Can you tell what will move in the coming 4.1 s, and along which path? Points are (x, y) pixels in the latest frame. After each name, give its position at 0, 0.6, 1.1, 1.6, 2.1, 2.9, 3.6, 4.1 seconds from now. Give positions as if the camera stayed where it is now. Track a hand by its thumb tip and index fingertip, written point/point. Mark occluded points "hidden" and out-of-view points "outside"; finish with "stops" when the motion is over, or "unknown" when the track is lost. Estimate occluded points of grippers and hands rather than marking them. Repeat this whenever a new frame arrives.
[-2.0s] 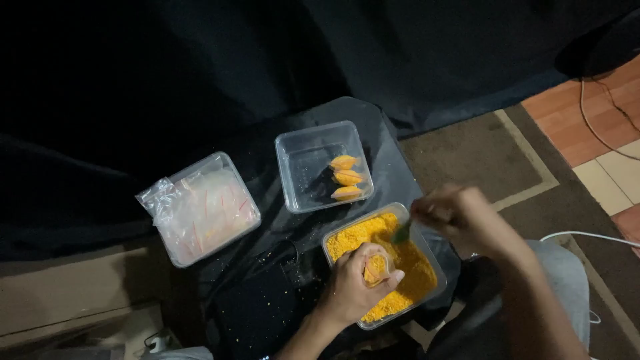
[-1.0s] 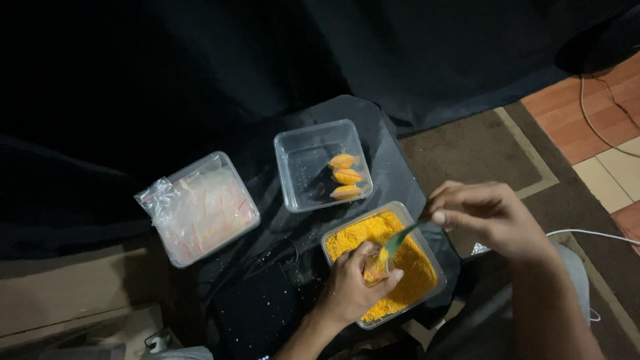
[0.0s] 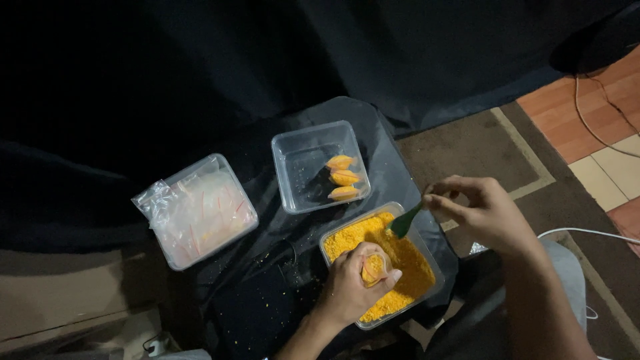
small green plastic spoon: (408, 217) (400, 230) (405, 234) (400, 230) (405, 241) (412, 218) (409, 219) (402, 239)
right hand: (428, 203)/(421, 204) (423, 222)/(410, 215) (417, 219)/(410, 219) (435, 217)/(424, 214) (411, 232)/(404, 227) (426, 207)/(419, 205) (433, 199)/(426, 202) (414, 230)/(404, 222)

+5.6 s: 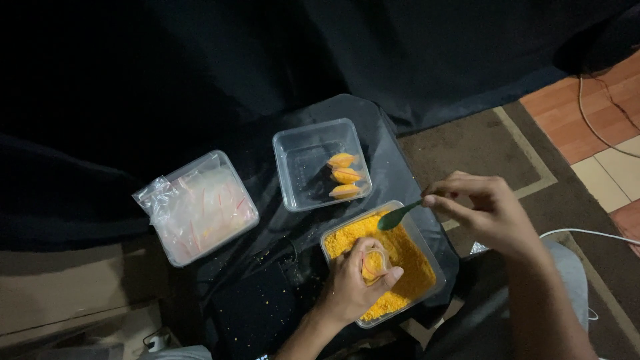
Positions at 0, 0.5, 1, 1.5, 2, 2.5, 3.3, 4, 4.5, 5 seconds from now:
small green plastic spoon: (401, 212) (406, 227) (409, 218) (395, 230) (403, 222) (405, 216) (405, 221) (404, 210) (399, 213) (406, 223)
right hand: (431, 207)/(420, 201) (422, 218)/(412, 213) (424, 210)/(416, 206) (431, 218)/(421, 216) (417, 215)/(408, 207) (425, 202)/(418, 203) (418, 215)/(412, 209) (430, 198)/(423, 197) (426, 204)/(418, 201) (421, 214)/(413, 208)

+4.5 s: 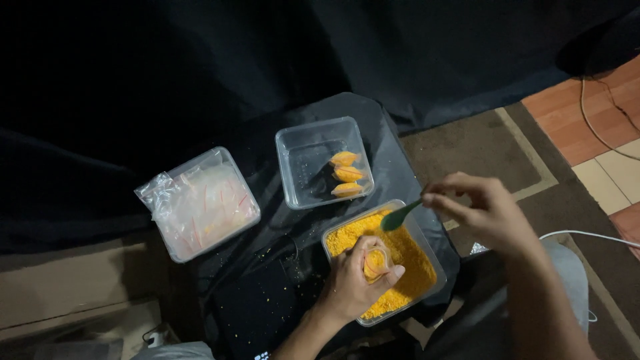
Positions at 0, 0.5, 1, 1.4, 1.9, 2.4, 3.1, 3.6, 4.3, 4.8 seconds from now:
small green plastic spoon: (402, 213) (408, 223) (411, 213) (403, 213) (402, 236) (401, 242) (417, 217) (400, 227) (405, 235) (411, 214)
right hand: (429, 204)/(421, 201) (424, 214)/(415, 208) (433, 197)/(428, 199) (437, 203)/(429, 199) (411, 228)/(404, 223) (411, 231)/(401, 225) (432, 203)/(425, 202) (438, 216)/(430, 212) (418, 223)/(411, 216) (434, 199)/(427, 196)

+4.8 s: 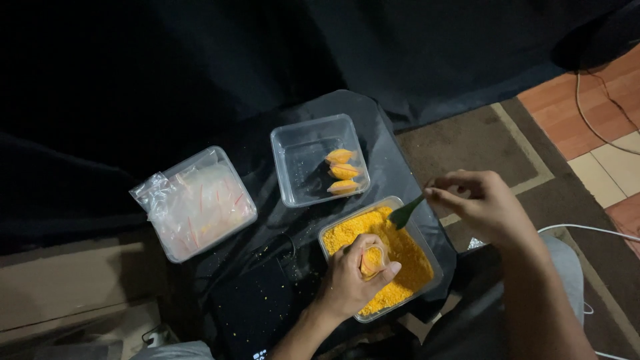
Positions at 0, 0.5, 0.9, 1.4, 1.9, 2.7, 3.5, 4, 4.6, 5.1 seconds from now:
small green plastic spoon: (407, 210) (398, 208) (401, 233) (405, 213) (392, 205) (408, 219) (398, 230) (405, 217) (393, 227) (398, 234)
right hand: (429, 194)/(423, 192) (431, 203)/(423, 196) (411, 222)/(403, 218) (426, 199)/(419, 200) (428, 201)/(420, 194) (423, 209)/(415, 205) (415, 219)/(405, 211) (421, 207)/(414, 204) (427, 217)/(423, 218) (408, 224)/(400, 220)

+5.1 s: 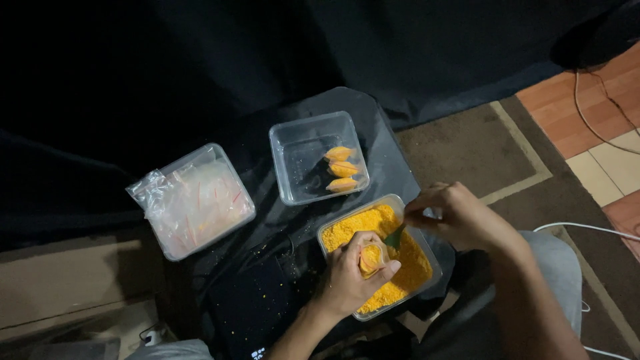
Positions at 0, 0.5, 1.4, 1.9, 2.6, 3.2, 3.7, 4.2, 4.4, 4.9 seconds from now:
small green plastic spoon: (398, 232) (402, 210) (401, 212) (398, 232) (401, 219) (397, 235) (403, 231) (408, 210) (408, 209) (396, 222)
right hand: (409, 222)/(400, 218) (432, 198)/(423, 195) (435, 199)/(425, 197) (412, 221)/(405, 216) (435, 203)/(424, 202) (409, 224)/(402, 218) (418, 221)/(409, 215) (430, 199)/(423, 198) (437, 196)/(427, 193) (430, 210)/(422, 207)

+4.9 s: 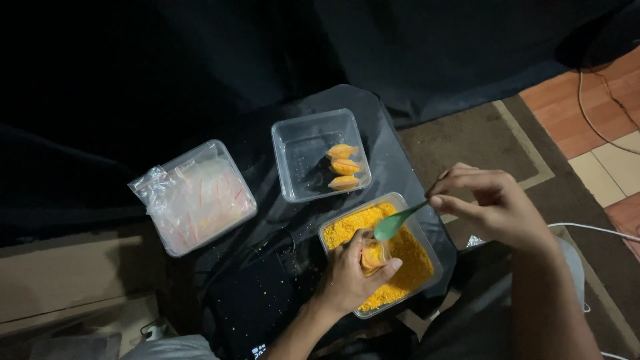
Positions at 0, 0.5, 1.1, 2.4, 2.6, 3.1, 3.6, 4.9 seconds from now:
small green plastic spoon: (399, 219) (400, 224) (401, 212) (395, 222) (395, 219) (394, 214) (371, 243) (401, 216)
small zip bag of yellow crumbs: (374, 255) (374, 255) (372, 255) (368, 251) (364, 241) (351, 234) (361, 234) (416, 224)
left hand: (401, 263)/(385, 243) (402, 263)/(381, 249) (401, 263)/(384, 243) (395, 260)/(379, 239) (389, 254)/(379, 227) (375, 245)/(368, 228) (384, 246)/(370, 216) (398, 267)/(398, 242)
right hand: (433, 208)/(425, 205) (421, 218)/(418, 213) (428, 202)/(423, 202) (411, 218)/(405, 213) (405, 217)/(398, 208) (404, 192)/(405, 178) (377, 247)/(370, 238) (461, 219)/(445, 218)

